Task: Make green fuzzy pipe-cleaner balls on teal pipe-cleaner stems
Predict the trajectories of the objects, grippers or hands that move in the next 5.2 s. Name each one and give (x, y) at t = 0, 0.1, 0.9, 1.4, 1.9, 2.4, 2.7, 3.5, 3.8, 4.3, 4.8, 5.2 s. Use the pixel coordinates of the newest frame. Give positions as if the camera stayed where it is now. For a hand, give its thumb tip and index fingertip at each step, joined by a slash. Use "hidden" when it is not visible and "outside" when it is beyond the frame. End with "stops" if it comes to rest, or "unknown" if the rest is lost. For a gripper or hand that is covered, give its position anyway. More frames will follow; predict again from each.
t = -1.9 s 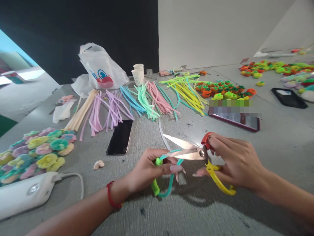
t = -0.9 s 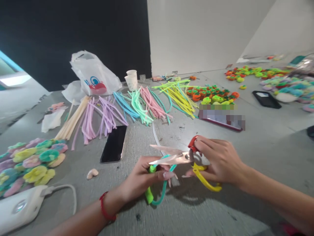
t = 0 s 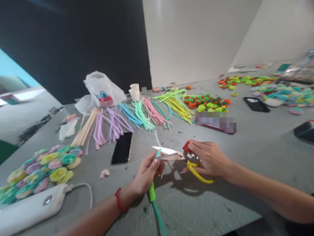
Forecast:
scissors with red and yellow handles: (184, 155) (185, 155) (187, 158) (187, 159) (187, 159) (187, 159) (187, 158) (186, 137) stops
teal pipe cleaner with green fuzzy coil: (152, 191) (151, 191) (150, 194) (151, 194) (151, 194) (151, 194) (151, 193) (151, 194) (150, 197) (149, 199) stops
left hand: (161, 157)/(165, 163) (158, 155)/(166, 164) (163, 161)/(168, 173) (163, 161)/(170, 173) (163, 163)/(172, 170) (164, 162)/(172, 171) (165, 161)/(172, 173) (164, 158)/(171, 170) (173, 165)/(176, 180) (176, 171)/(179, 186) (176, 170)/(177, 184) (176, 168)/(175, 180)
right hand: (183, 166)/(189, 153) (184, 164)/(190, 155) (185, 165)/(191, 157) (185, 164)/(191, 156) (184, 167)/(191, 156) (184, 167)/(192, 157) (185, 163)/(193, 158) (190, 141)/(192, 136) (184, 169)/(183, 166) (183, 166)/(185, 177) (181, 171)/(182, 172) (179, 169)/(178, 160)

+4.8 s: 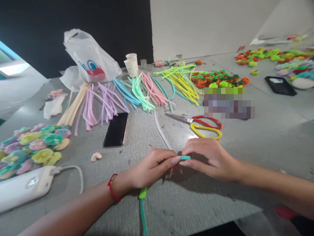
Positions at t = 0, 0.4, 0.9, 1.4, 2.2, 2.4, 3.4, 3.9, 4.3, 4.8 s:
teal pipe cleaner with green fuzzy coil: (143, 193) (142, 191) (168, 147) (176, 149) (180, 152) (180, 155) (177, 162) (179, 155) (182, 158) (187, 168)
left hand: (179, 159)/(178, 174) (178, 156)/(175, 169) (177, 153)/(179, 145) (176, 150)/(177, 158) (183, 162)/(181, 165) (186, 162)/(180, 168) (180, 167)/(179, 162) (189, 160)/(186, 166) (194, 164)/(186, 170) (202, 161)/(194, 154)
right hand: (186, 161)/(185, 161) (182, 157)/(181, 147) (198, 126)/(195, 128) (193, 142)/(188, 134) (186, 152)/(188, 144) (185, 157)/(188, 152) (188, 150)/(186, 147) (184, 151)/(185, 146) (184, 153)/(185, 150) (194, 156)/(194, 152)

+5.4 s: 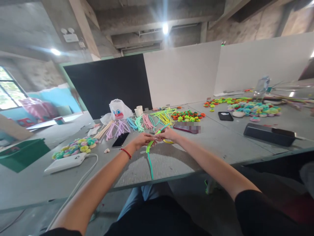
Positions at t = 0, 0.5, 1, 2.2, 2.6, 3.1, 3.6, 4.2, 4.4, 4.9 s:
teal pipe cleaner with green fuzzy coil: (149, 146) (150, 144) (151, 147) (146, 151) (145, 153) (143, 152) (143, 151) (156, 140) (155, 139) (147, 153)
right hand: (154, 137)/(156, 137) (158, 133)/(161, 133) (160, 130)/(163, 131) (155, 131)/(156, 131) (154, 131)/(156, 132) (152, 131)/(154, 135) (152, 131)/(156, 135) (165, 121)/(167, 123) (164, 122)/(166, 124) (154, 129)/(157, 131)

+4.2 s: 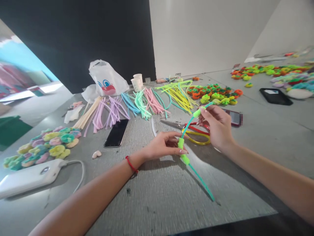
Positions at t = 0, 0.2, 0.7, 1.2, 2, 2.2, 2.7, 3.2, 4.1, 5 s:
teal pipe cleaner with green fuzzy coil: (181, 144) (179, 142) (168, 171) (170, 172) (176, 132) (172, 133) (162, 123) (164, 124) (155, 120) (156, 122)
left hand: (185, 153)/(188, 140) (185, 148)/(186, 137) (181, 138)/(176, 143) (183, 140)/(179, 145) (179, 135)/(176, 129) (174, 131)/(168, 127) (161, 121)/(158, 121) (172, 129)/(169, 124) (168, 126)/(166, 123) (166, 125)/(166, 119)
right hand: (201, 109)/(202, 113) (198, 110)/(199, 113) (179, 126)/(181, 126) (179, 128)/(180, 127) (174, 138)/(177, 139) (171, 139)/(173, 134) (172, 138)/(177, 137) (171, 141)/(180, 132) (173, 141)/(177, 134) (177, 164)/(172, 169)

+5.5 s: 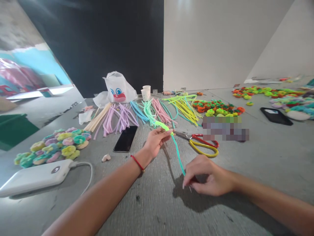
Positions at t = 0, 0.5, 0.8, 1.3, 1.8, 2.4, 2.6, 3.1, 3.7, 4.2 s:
teal pipe cleaner with green fuzzy coil: (165, 128) (163, 136) (169, 151) (175, 159) (178, 158) (178, 153) (175, 148) (176, 149) (183, 142) (184, 136)
left hand: (173, 132)/(171, 130) (165, 128)/(164, 123) (179, 139)/(184, 133) (189, 142)/(188, 154) (191, 147)/(197, 151) (186, 144)/(193, 157) (182, 140)/(188, 152) (183, 141)/(186, 152) (181, 131)/(182, 138) (179, 131)/(181, 134)
right hand: (190, 184)/(185, 190) (191, 192)/(182, 192) (194, 152)/(191, 153) (207, 126)/(206, 129) (211, 122)/(210, 128) (206, 122)/(208, 128) (207, 122)/(209, 123) (186, 144)/(184, 145) (192, 137)/(197, 145) (194, 134)/(198, 143)

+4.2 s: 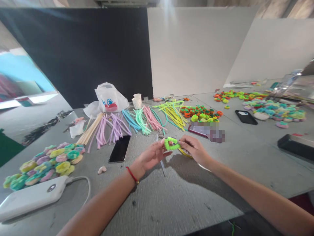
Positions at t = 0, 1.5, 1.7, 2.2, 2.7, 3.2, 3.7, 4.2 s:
teal pipe cleaner with green fuzzy coil: (171, 144) (168, 152) (167, 152) (165, 150) (164, 148) (163, 147) (162, 146) (161, 143)
left hand: (166, 140)/(168, 143) (180, 156)/(173, 149) (177, 156)/(172, 151) (176, 153)/(172, 151) (173, 151)/(168, 149) (171, 149)/(168, 147) (169, 146)/(168, 145) (167, 140)/(165, 143)
right hand: (178, 142)/(183, 149) (173, 150)/(181, 155) (172, 151)/(179, 156) (175, 147)/(179, 155) (176, 146)/(180, 155) (175, 146)/(180, 155) (177, 146)/(182, 154) (179, 143)/(184, 151)

